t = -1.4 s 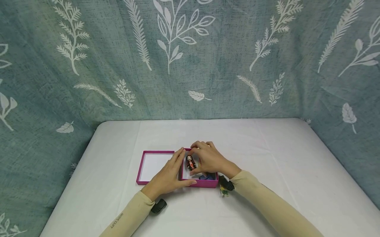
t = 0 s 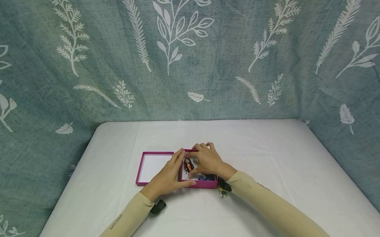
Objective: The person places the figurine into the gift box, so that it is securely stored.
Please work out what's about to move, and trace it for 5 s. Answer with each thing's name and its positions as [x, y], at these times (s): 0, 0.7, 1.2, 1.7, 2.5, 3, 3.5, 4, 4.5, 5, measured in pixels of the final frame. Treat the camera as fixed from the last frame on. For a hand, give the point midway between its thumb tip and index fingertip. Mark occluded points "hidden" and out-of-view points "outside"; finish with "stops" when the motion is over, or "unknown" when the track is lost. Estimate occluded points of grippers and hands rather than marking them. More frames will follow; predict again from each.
right hand: [192, 166] [192, 166] [192, 166] [193, 166] [221, 166] [235, 176] [233, 174] [225, 175] [222, 178] [220, 182]

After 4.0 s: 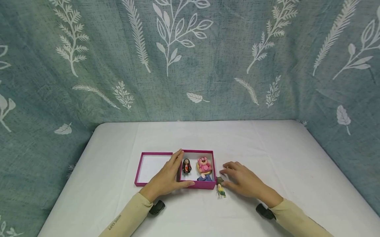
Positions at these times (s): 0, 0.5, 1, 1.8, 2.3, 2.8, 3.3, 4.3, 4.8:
gray-haired figurine in yellow and green: [221, 188] [221, 187] [220, 186] [226, 182] [230, 181] [232, 182] [231, 182] [222, 163] [201, 165]
right hand: [224, 175] [220, 178] [219, 182] [225, 179] [232, 181] [235, 181] [235, 181] [225, 163] [205, 164]

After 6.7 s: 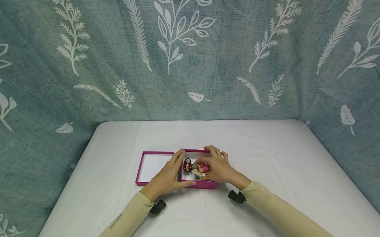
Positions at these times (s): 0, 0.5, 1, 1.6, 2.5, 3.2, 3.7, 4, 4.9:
right hand: [202, 170] [203, 171] [204, 171] [204, 172] [205, 171] [203, 168] [194, 167] [181, 170] [180, 175]

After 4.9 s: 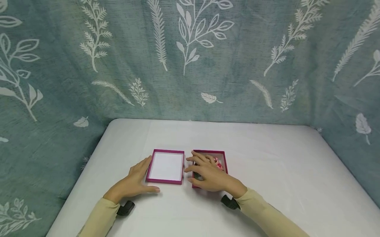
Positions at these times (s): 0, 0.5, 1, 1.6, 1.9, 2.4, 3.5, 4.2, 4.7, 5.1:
magenta gift box lid: [166, 167] [166, 167] [166, 166] [166, 166] [166, 166] [166, 164] [170, 153] [180, 147] [184, 148] [192, 148]
left hand: [161, 170] [161, 169] [161, 167] [161, 167] [161, 167] [161, 165] [164, 154] [173, 149] [177, 149] [185, 149]
right hand: [191, 174] [184, 172] [185, 172] [184, 173] [185, 174] [185, 170] [189, 161] [199, 156] [203, 156] [211, 158]

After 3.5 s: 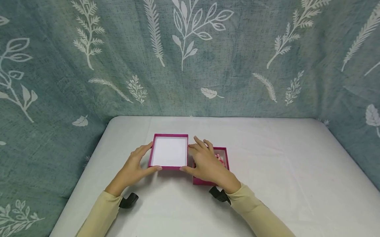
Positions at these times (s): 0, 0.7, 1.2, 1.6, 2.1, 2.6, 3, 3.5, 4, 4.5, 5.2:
magenta gift box lid: [169, 152] [179, 146] [183, 147] [191, 147] [199, 147] [199, 147] [198, 146] [199, 147] [200, 147] [201, 146] [203, 143]
left hand: [163, 153] [173, 148] [176, 148] [184, 147] [192, 148] stops
right hand: [189, 160] [199, 154] [203, 155] [211, 157] [220, 156] [220, 155] [220, 154] [221, 152] [221, 153] [221, 151] [222, 146]

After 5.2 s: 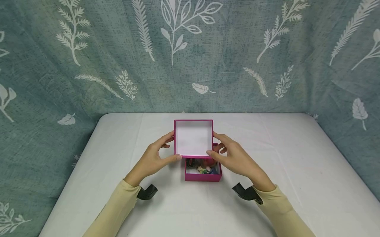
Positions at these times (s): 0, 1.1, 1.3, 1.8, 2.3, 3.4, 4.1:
right hand: [213, 141] [218, 136] [219, 138] [219, 141] [218, 141] [214, 139] [214, 142]

